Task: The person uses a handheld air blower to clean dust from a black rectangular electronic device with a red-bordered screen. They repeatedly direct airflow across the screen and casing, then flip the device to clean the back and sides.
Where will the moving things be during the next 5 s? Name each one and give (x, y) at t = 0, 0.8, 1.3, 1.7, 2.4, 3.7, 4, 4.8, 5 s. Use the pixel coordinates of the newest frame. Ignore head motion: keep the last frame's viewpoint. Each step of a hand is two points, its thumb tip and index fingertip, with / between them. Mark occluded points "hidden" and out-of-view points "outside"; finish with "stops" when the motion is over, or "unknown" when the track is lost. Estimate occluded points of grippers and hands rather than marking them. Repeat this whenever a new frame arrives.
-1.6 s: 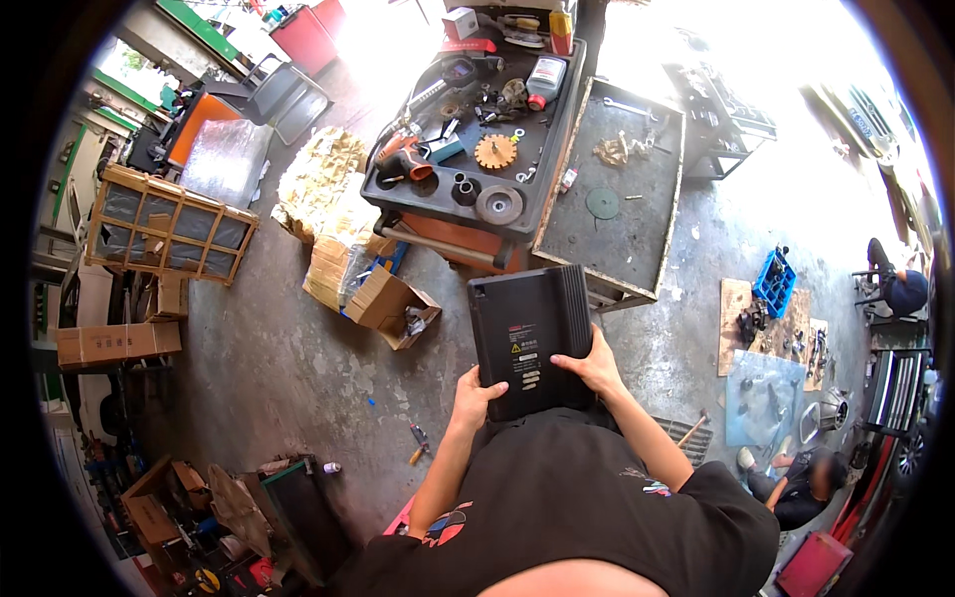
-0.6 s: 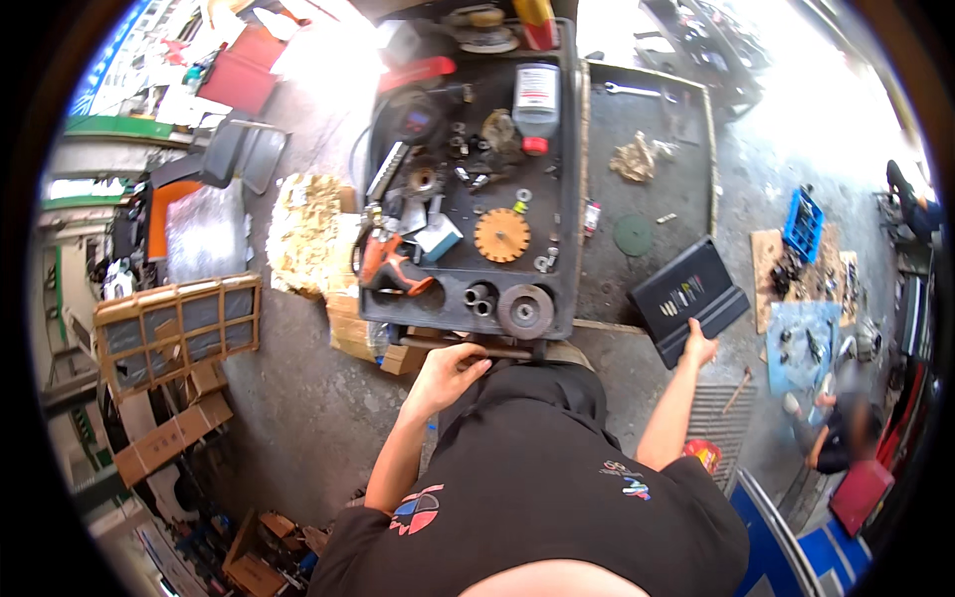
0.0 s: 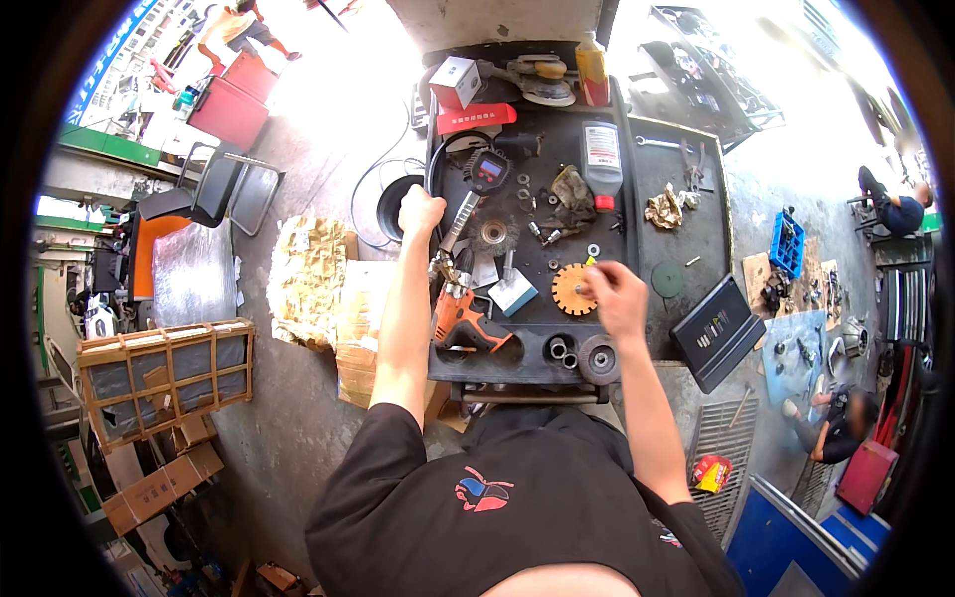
air gun with digital gauge and black hose: (486, 170) (370, 441) (734, 552) (726, 513) (754, 482) (766, 426) (768, 432) (753, 434) (727, 464)
left hand: (435, 199)/(423, 197) (228, 532)/(217, 533) (639, 387)/(664, 390) (764, 476)/(783, 460) (704, 353)/(697, 352) (699, 343)/(693, 344) (703, 342)/(697, 344) (682, 333)/(668, 338) (668, 328)/(658, 332)
right hand: (602, 270)/(605, 270) (416, 435)/(418, 418) (677, 539)/(686, 514) (687, 514)/(705, 499) (739, 475)/(743, 461) (753, 433)/(757, 423) (763, 430)/(758, 427) (739, 442)/(743, 429) (732, 459)/(740, 442)

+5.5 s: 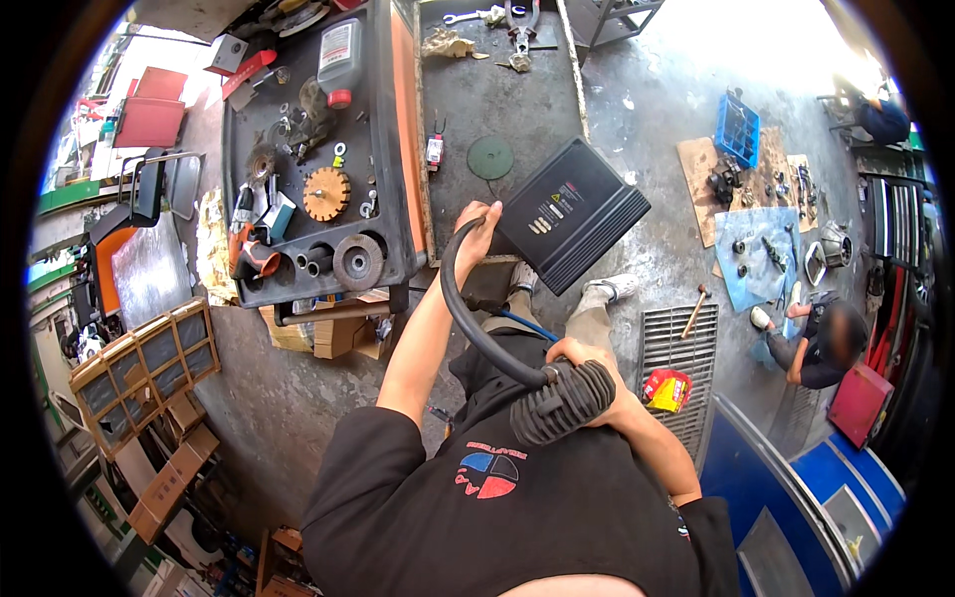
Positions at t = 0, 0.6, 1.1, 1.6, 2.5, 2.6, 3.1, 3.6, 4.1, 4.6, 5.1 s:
air gun with digital gauge and black hose: (563, 403) (550, 394) (554, 387) (581, 361) (636, 312) (625, 313) (584, 302) (607, 302) (635, 304) (641, 291) (612, 274)
left hand: (497, 205)/(494, 216) (500, 197)/(497, 206) (501, 195)/(496, 207) (537, 169)/(524, 185) (547, 174)/(530, 177) (529, 193)/(515, 193) (505, 231)/(507, 224) (562, 187)/(564, 182) (522, 234)/(530, 228) (529, 187)/(527, 183) (498, 204)/(500, 195)
right hand: (552, 395)/(554, 366) (544, 394)/(552, 360) (551, 390)/(556, 363) (575, 374)/(566, 359) (593, 343)/(597, 333) (586, 350)/(588, 330) (563, 347)/(566, 317) (581, 356)/(589, 328) (589, 351)/(595, 336) (598, 344)/(599, 327) (586, 337)/(593, 333)

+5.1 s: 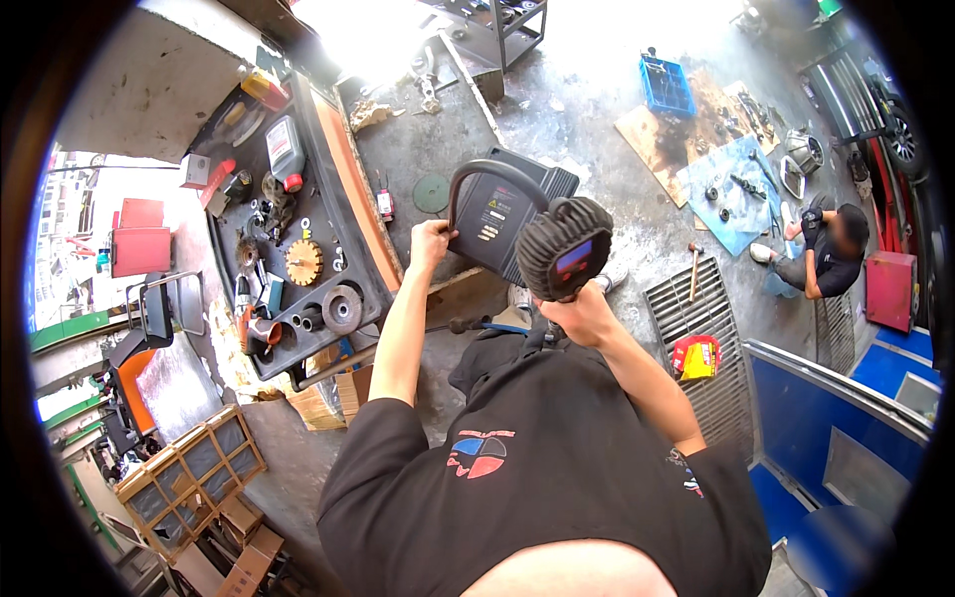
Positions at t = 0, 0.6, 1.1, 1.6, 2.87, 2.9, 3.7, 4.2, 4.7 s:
air gun with digital gauge and black hose: (564, 249) (570, 248) (582, 249) (593, 253) (478, 182) (479, 181) (496, 181) (496, 179) (500, 175)
left hand: (455, 231)/(454, 223) (461, 226)/(459, 217) (478, 190)/(477, 181) (492, 165)/(493, 159) (445, 240)/(446, 232) (446, 239)/(446, 232) (447, 239)/(447, 233) (448, 236)/(448, 228) (451, 229)/(452, 221)
right hand: (542, 303)/(545, 297) (543, 304)/(544, 289) (550, 296)/(550, 282) (554, 293)/(556, 278) (481, 265)/(476, 255) (481, 265)/(478, 256) (491, 266)/(492, 260) (493, 264)/(494, 257) (495, 256)/(496, 250)

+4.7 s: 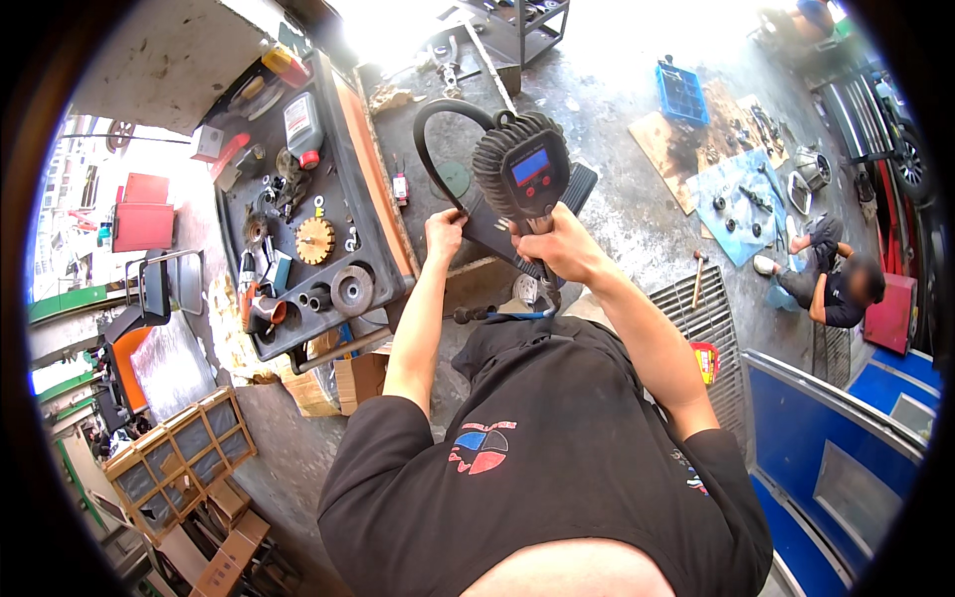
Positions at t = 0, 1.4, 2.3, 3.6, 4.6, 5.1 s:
air gun with digital gauge and black hose: (521, 166) (528, 165) (563, 159) (594, 162) (550, 168) (535, 176)
left hand: (465, 218)/(466, 211) (464, 221)/(465, 214) (482, 189)/(482, 183) (498, 162)/(498, 156) (466, 211)/(466, 205) (458, 228)/(457, 221)
right hand: (518, 244)/(519, 237) (523, 236)/(525, 230) (547, 227)/(545, 227) (571, 221)/(568, 217) (535, 241)/(535, 239) (525, 252)/(524, 249)

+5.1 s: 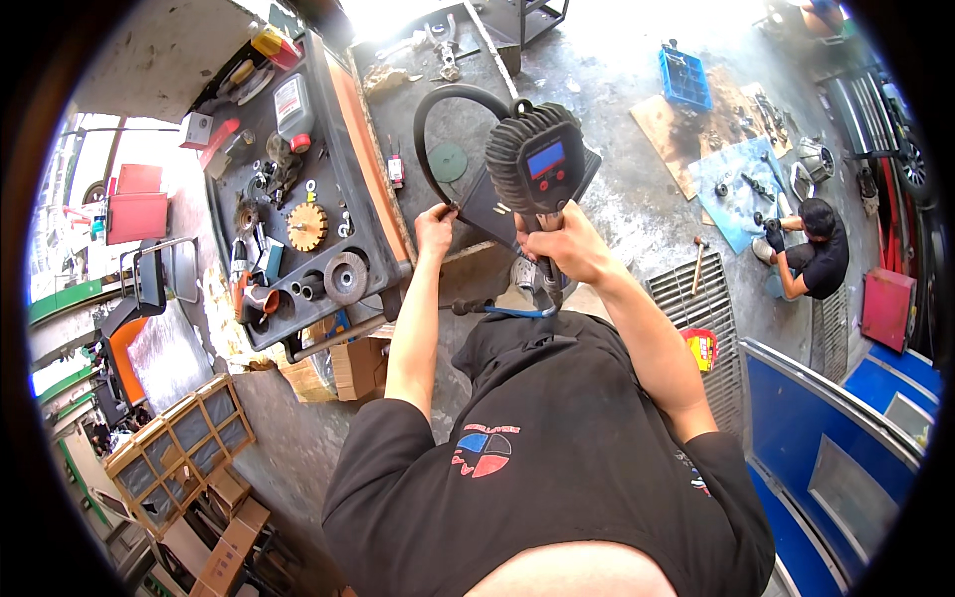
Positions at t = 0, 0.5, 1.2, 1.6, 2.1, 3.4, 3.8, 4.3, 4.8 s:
air gun with digital gauge and black hose: (536, 158) (544, 161) (574, 154) (582, 150) (600, 149) (552, 155) stops
left hand: (455, 211)/(455, 204) (460, 203)/(460, 197) (480, 169)/(480, 163) (489, 148)/(491, 144) (501, 138)/(501, 132) (460, 203)/(459, 197) (456, 211)/(456, 203) (461, 200)/(460, 194) (466, 188)/(465, 182)
right hand: (526, 239)/(525, 236) (534, 239)/(534, 237) (558, 222)/(558, 221) (565, 207)/(565, 207) (577, 203)/(577, 203) (540, 234)/(541, 233) (537, 240)/(537, 238) (540, 236)/(544, 234) (548, 232)/(544, 224)

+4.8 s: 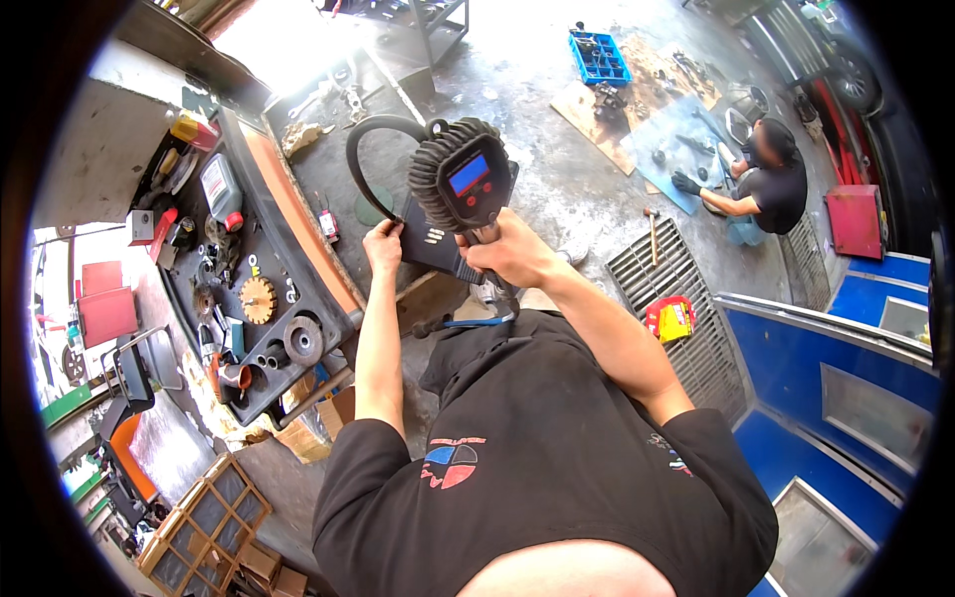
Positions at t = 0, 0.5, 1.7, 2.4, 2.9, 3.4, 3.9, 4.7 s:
air gun with digital gauge and black hose: (461, 175) (477, 165) (459, 165) (412, 209) (400, 221) (432, 209) (377, 328) (374, 331)
left hand: (399, 224)/(397, 218) (408, 197)/(406, 191) (410, 207)/(405, 204) (395, 251)/(392, 241) (393, 248)/(390, 240) (415, 191)/(409, 185) (394, 244)/(390, 239) (401, 225)/(395, 216)
right hand: (470, 256)/(465, 248) (479, 240)/(480, 239) (465, 244)/(470, 240) (443, 272)/(440, 263) (444, 277)/(444, 270) (459, 270)/(455, 256) (431, 338)/(430, 316) (433, 339)/(433, 320)

